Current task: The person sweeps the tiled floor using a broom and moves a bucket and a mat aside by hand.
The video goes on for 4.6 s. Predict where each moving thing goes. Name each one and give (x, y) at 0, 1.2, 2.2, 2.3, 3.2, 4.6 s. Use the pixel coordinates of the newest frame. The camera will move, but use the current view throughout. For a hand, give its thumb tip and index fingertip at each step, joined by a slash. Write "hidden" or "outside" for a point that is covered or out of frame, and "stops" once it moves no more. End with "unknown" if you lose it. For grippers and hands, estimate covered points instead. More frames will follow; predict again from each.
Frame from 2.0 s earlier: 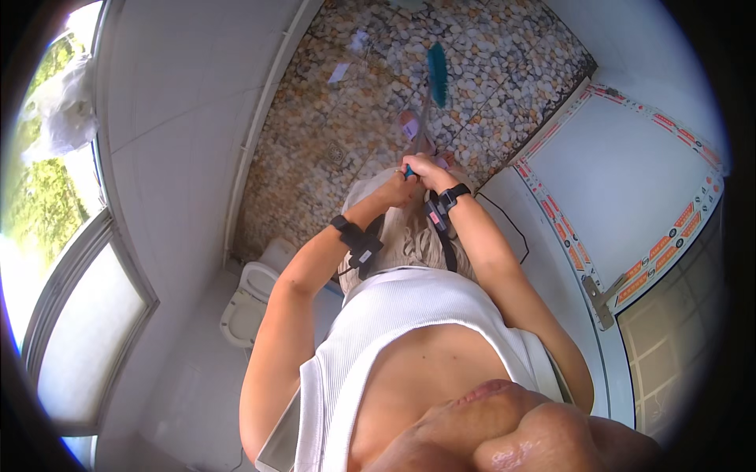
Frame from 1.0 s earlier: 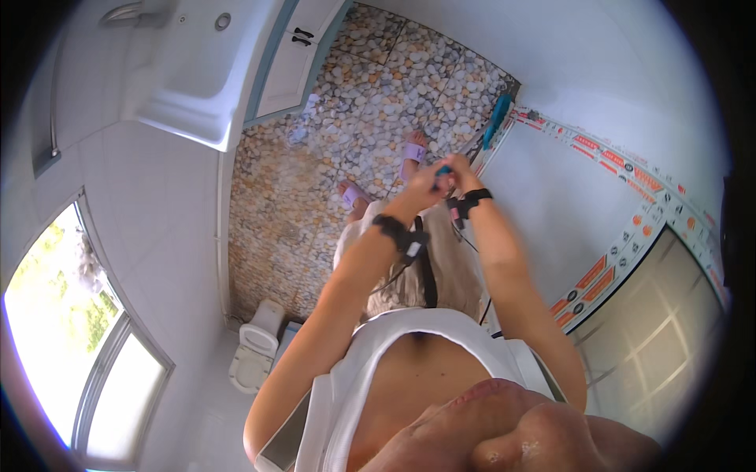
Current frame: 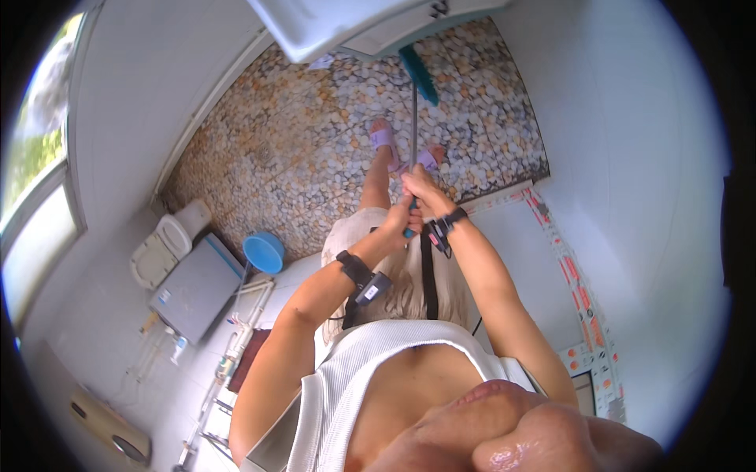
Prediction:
teal broom with metal handle: (415, 132) (306, 85) (288, 136) (284, 139) (371, 135) (313, 96)
left hand: (409, 193)/(416, 205) (302, 131)/(312, 137) (301, 188)/(311, 192) (311, 186)/(321, 189) (375, 206)/(379, 212) (325, 143)/(332, 147)
right hand: (406, 177)/(411, 178) (322, 111)/(328, 108) (308, 172)/(314, 161) (308, 173)/(311, 161) (377, 181)/(383, 169) (336, 123)/(340, 114)

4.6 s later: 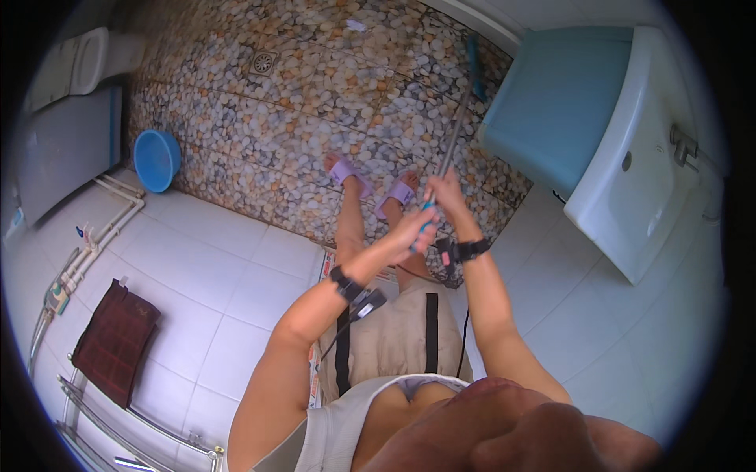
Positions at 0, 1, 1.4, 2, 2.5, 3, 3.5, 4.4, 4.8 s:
teal broom with metal handle: (452, 142) (271, 154) (280, 118) (285, 83) (273, 82) (261, 62) (252, 129) (252, 124) (248, 110)
left hand: (432, 209)/(434, 221) (259, 219)/(270, 227) (287, 188)/(299, 199) (311, 144)/(324, 156) (289, 138)/(303, 142) (265, 119)/(274, 117) (264, 199)/(264, 211) (267, 176)/(273, 186) (261, 161)/(265, 168)
right hand: (430, 179)/(434, 169) (277, 200)/(283, 189) (294, 166)/(293, 165) (309, 132)/(312, 126) (298, 130)/(299, 133) (287, 106)/(296, 109) (278, 165)/(284, 164) (279, 152)/(292, 151) (276, 136)/(291, 144)

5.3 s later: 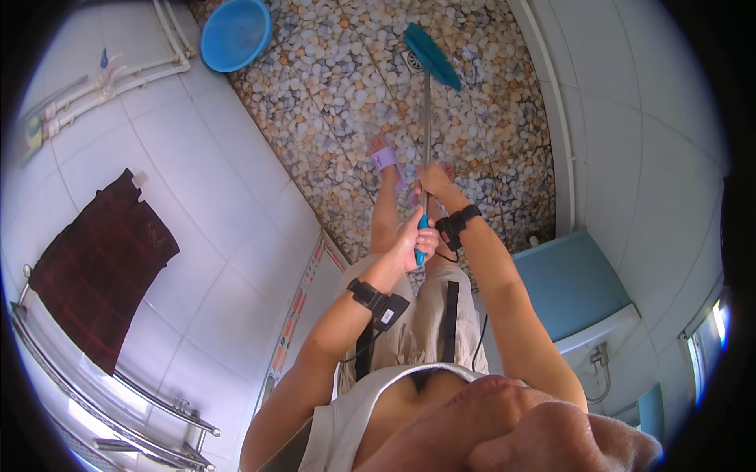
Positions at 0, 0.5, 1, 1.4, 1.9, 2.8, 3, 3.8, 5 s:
teal broom with metal handle: (426, 136) (431, 144) (455, 203) (424, 163) (423, 210) (460, 249) (461, 219) (461, 191) (551, 104)
left hand: (419, 214)/(427, 230) (421, 217)/(428, 237) (426, 234)/(429, 243) (410, 247)/(413, 253) (402, 273)/(402, 279) (435, 280)/(432, 286) (436, 286)/(432, 290) (425, 253)/(426, 261) (553, 180)/(558, 192)
right hand: (418, 171)/(418, 186) (419, 173)/(419, 183) (434, 207)/(434, 213) (405, 192)/(404, 188) (398, 223)/(398, 222) (434, 242)/(432, 246) (429, 228)/(427, 223) (423, 207)/(423, 207) (531, 137)/(529, 138)

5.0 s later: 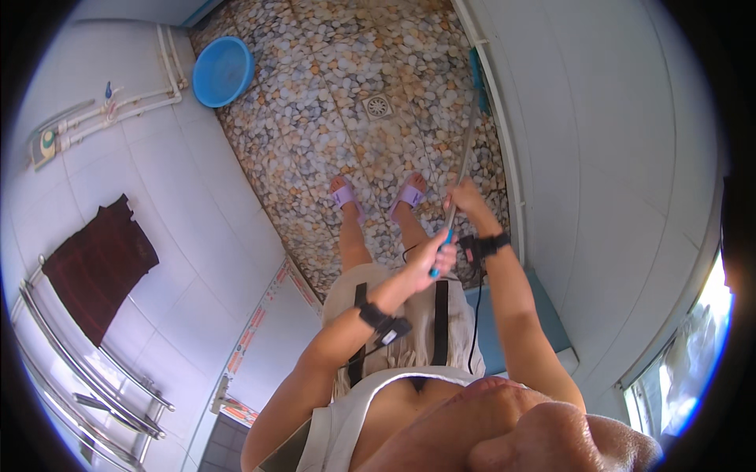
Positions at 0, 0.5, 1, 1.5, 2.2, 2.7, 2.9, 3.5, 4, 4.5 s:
teal broom with metal handle: (463, 159) (417, 181) (322, 246) (340, 220) (344, 202) (424, 180) (454, 169) (376, 135) (290, 53) (225, 14)
left hand: (445, 233)/(452, 244) (413, 254)/(434, 269) (289, 359)/(287, 359) (344, 220)/(362, 226) (376, 213)/(379, 218) (449, 213)/(451, 216) (465, 204)/(469, 208) (296, 212)/(303, 206) (202, 206)/(207, 207) (245, 17)/(242, 23)
right hand: (446, 189)/(447, 189) (416, 222)/(413, 215) (341, 277)/(340, 271) (360, 240)/(362, 241) (388, 261)/(386, 260) (447, 267)/(447, 253) (456, 242)/(460, 224) (414, 222)/(409, 209) (331, 102)/(332, 111) (246, 28)/(253, 32)

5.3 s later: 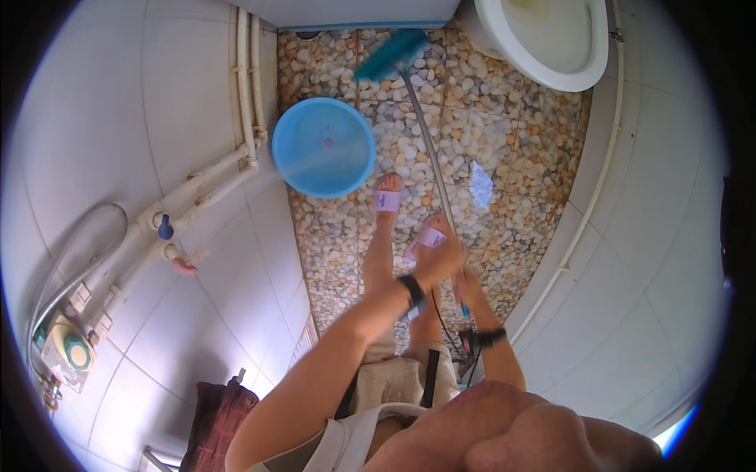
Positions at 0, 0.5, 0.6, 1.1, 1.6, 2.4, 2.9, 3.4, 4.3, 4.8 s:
teal broom with metal handle: (431, 159) (452, 151) (459, 192) (487, 287) (484, 222) (489, 231) (351, 127) (437, 160) (529, 382) (537, 362)
left hand: (459, 251)/(445, 225) (465, 245)/(453, 236) (470, 293)/(460, 285) (476, 373)/(465, 345) (472, 293)/(462, 277) (311, 417)/(307, 404) (305, 447)/(308, 447) (256, 430)/(256, 430) (142, 438)/(143, 439) (271, 425)/(275, 408)
right hand: (453, 265)/(447, 277) (458, 260)/(453, 272) (462, 305)/(459, 318) (463, 390)/(457, 402) (471, 323)/(461, 327) (515, 353)/(516, 355) (436, 191)/(441, 193) (496, 248)/(494, 249) (504, 432)/(499, 434) (512, 415)/(501, 418)

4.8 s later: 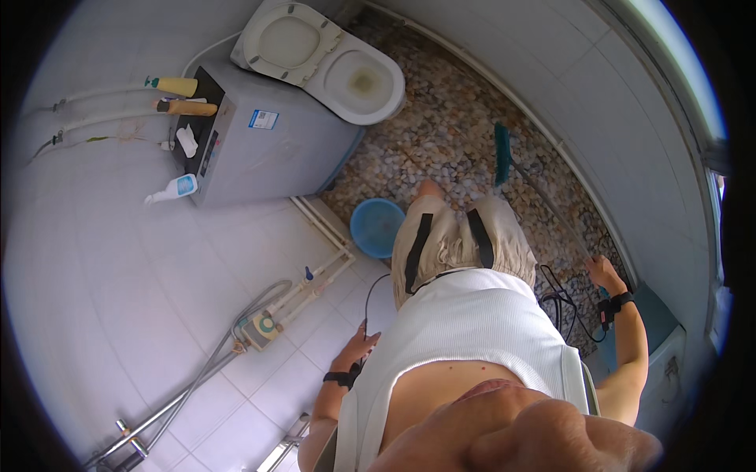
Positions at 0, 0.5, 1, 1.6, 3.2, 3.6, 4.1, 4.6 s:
teal broom with metal handle: (549, 205) (520, 164) (495, 141) (439, 78) (518, 172) (450, 121) (510, 187) (445, 158)
left hand: (382, 341)/(384, 331) (327, 337)/(329, 336) (275, 83)/(281, 79) (466, 97)/(467, 109) (522, 229)/(515, 225) (461, 150)/(457, 153) (510, 215)/(505, 203) (457, 195)/(450, 190)
right hand: (589, 259)/(589, 273) (566, 225)/(569, 240) (528, 184)/(529, 201) (469, 113)/(467, 123) (514, 216)/(511, 230) (467, 165)/(460, 165) (510, 238)/(504, 237) (464, 201)/(457, 199)

